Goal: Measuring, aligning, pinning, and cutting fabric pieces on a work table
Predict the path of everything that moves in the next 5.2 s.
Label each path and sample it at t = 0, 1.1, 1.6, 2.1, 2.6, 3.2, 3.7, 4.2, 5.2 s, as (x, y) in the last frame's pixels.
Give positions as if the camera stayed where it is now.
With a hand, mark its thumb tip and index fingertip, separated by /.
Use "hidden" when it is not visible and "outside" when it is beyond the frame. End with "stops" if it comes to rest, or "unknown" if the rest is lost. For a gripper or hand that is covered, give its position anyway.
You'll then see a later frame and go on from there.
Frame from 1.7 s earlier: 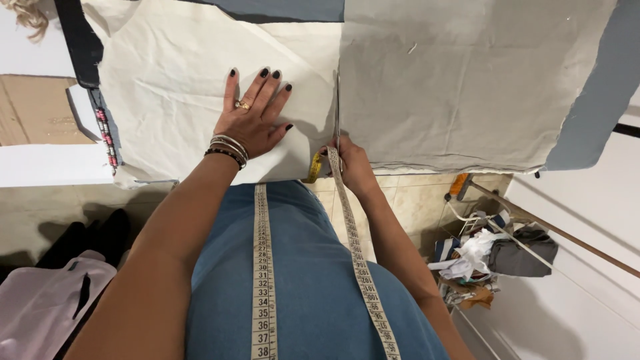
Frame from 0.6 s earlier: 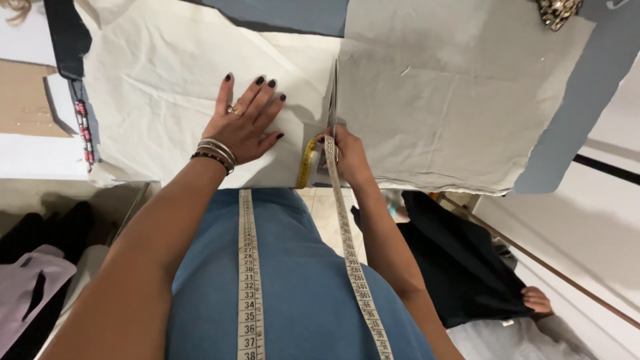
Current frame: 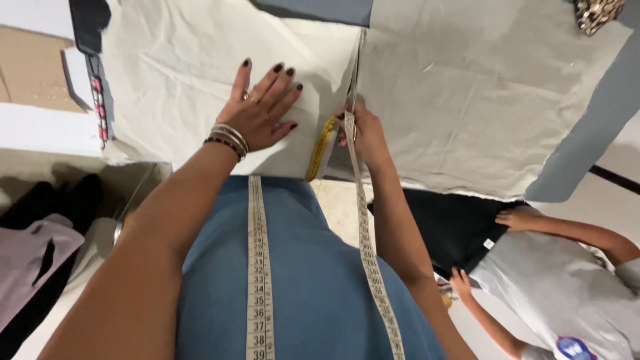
cream fabric offcut: (215, 85) (206, 85) (211, 92) (216, 170) (213, 236) (294, 250) (375, 265) (166, 279) (136, 57)
silver scissors: (355, 80) (365, 104) (400, 135) (351, 116) (298, 24) stops
left hand: (296, 126)/(301, 89) (290, 119)/(291, 94) (286, 112)/(281, 106) (280, 193)/(278, 186) (309, 251)/(308, 240) (275, 248)/(268, 202) (276, 273)/(298, 238) (132, 327)/(195, 268) (157, 109)/(171, 88)
right hand: (341, 125)/(338, 114) (347, 143)/(360, 129) (387, 172)/(390, 153) (349, 163)/(355, 143) (285, 234)/(280, 212) (325, 250)/(324, 226) (469, 313)/(420, 322) (253, 222)/(276, 197) outside

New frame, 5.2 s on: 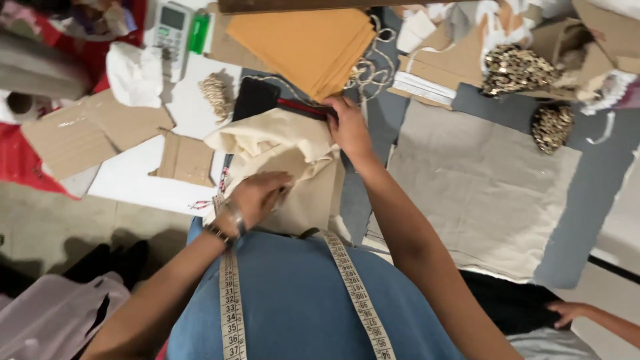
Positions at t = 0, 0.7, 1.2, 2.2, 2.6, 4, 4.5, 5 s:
red pen: (305, 107) (354, 109) (339, 191) (396, 230) (393, 240) (350, 288) (362, 279) (362, 286)
small notched cardboard piece: (185, 159) (196, 160) (265, 184) (342, 233) (351, 235) (337, 271) (356, 255) (355, 264)
left hand: (278, 188)/(291, 177) (189, 173)/(165, 163) (240, 184)/(234, 167) (336, 245)/(342, 232) (337, 234)/(345, 229) (361, 223)/(351, 238) (347, 224)/(330, 238) (357, 226)/(343, 248)
right hand: (328, 115)/(323, 101) (348, 112)/(352, 106) (301, 203)/(307, 187) (369, 223)/(367, 223) (362, 244)/(363, 236) (335, 292)/(344, 286) (334, 275)/(341, 247) (328, 279)/(332, 253)

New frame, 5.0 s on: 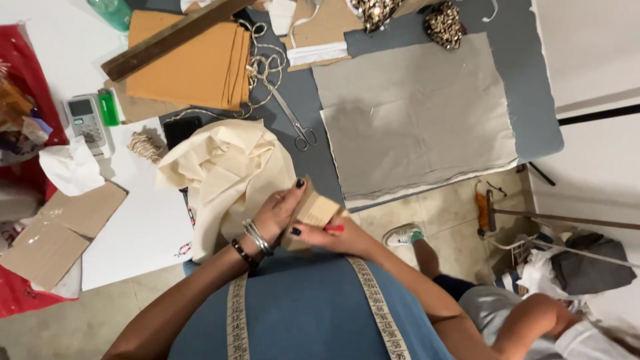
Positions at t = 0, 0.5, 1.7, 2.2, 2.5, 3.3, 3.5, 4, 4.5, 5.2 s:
red pen: (333, 229) (332, 200) (347, 183) (321, 187) (318, 190) (324, 193) (293, 225) (307, 210) (278, 212) (255, 226)
small notched cardboard piece: (314, 212) (303, 195) (295, 200) (294, 201) (290, 200) (290, 201) (285, 198) (296, 191) (247, 215) (110, 230)
left hand: (303, 183)/(307, 210) (293, 183)/(273, 145) (275, 188)/(278, 174) (267, 189)/(277, 198) (267, 190)/(272, 168) (286, 198)/(283, 196) (290, 192)/(276, 186) (291, 212)/(286, 194) (225, 218)/(225, 217) (248, 234)/(244, 219)
right hand: (293, 234)/(288, 213) (295, 197)/(320, 213) (326, 184)/(307, 180) (300, 202)/(303, 208) (296, 202)/(297, 186) (301, 202)/(300, 194) (281, 236)/(289, 189) (283, 229)/(286, 200) (268, 239)/(258, 201) (248, 230)/(242, 225)

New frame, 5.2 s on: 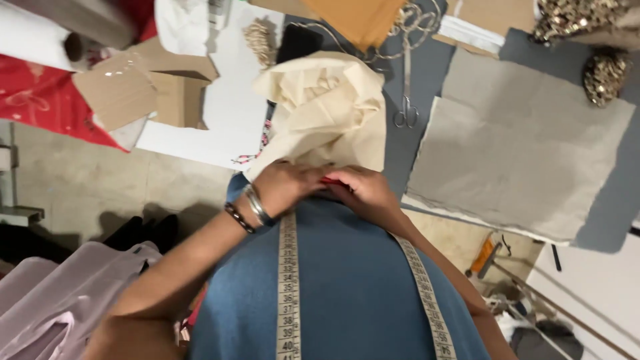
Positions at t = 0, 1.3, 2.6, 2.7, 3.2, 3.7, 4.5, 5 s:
grey fabric panel with cream lining: (520, 145) (520, 145) (518, 184) (518, 184) (521, 188) (520, 193) (519, 196) (540, 159)
red pen: (332, 182) (222, 79) stops
left hand: (325, 187)/(327, 170) (332, 180)/(350, 163) (422, 202)/(415, 203) (424, 199)/(416, 199) (425, 204)/(419, 209) (421, 204)/(413, 207) (403, 207)/(399, 203) (428, 197)/(425, 197)
right hand: (329, 183)/(326, 175) (397, 235)/(403, 226) (439, 205)/(436, 194) (440, 208)/(436, 196) (441, 200)/(433, 188) (438, 202)/(431, 200) (423, 209)/(429, 198) (419, 207)/(424, 188)

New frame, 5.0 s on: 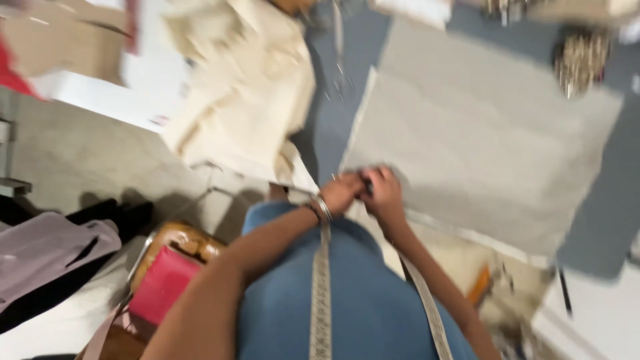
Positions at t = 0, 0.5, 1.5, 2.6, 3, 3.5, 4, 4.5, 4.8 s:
grey fabric panel with cream lining: (480, 140) (475, 152) (459, 148) (469, 176) (469, 178) (467, 180) (469, 180) (489, 145) (483, 144)
left hand: (366, 183)/(366, 185) (354, 191)/(365, 189) (351, 197)/(358, 196) (353, 206)/(359, 196) (354, 196)/(357, 192) (353, 198)/(360, 192) (360, 199)/(362, 197) (373, 204)/(380, 200) (365, 203)/(371, 198)
right hand: (355, 194)/(363, 174) (355, 197)/(361, 178) (351, 199)/(359, 179) (382, 213)/(385, 208) (378, 215)/(382, 204) (378, 210)/(381, 205) (389, 211)/(392, 210) (391, 213)/(393, 209) (401, 219)/(403, 210)

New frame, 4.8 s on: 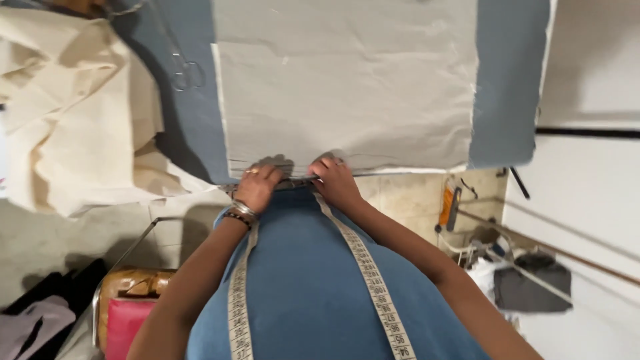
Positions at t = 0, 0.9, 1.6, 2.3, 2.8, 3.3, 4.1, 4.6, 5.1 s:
grey fabric panel with cream lining: (345, 80) (341, 119) (341, 119) (351, 82) (334, 96) (339, 95) (345, 125) (355, 101) (428, 161)
left hand: (277, 180)/(281, 173) (279, 181)/(277, 174) (322, 172)/(322, 168) (264, 183)/(265, 165) (273, 161)/(275, 159) (267, 165)/(271, 163) (269, 173)/(274, 171) (241, 169)/(257, 163) (190, 125)/(175, 86)
right hand: (313, 182)/(310, 173) (328, 181)/(330, 179) (374, 175)/(375, 170) (301, 177)/(296, 167) (324, 174)/(315, 151) (452, 166)/(448, 159) (455, 174)/(459, 161) (498, 168)/(495, 162) outside

